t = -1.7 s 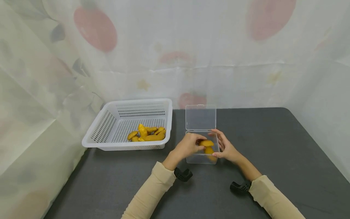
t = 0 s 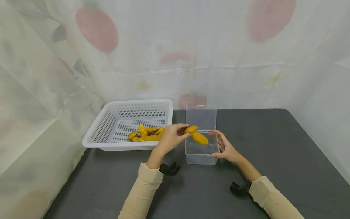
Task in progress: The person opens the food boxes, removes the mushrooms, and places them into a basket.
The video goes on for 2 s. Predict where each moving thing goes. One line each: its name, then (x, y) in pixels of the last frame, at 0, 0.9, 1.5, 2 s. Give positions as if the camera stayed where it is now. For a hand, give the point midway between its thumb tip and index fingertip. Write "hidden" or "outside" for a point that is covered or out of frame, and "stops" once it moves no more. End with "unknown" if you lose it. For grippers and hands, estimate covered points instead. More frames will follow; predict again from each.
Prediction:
yellow mushroom: (197, 135) (175, 127) (160, 125) (154, 125)
left hand: (188, 131) (164, 124) (149, 123) (143, 123)

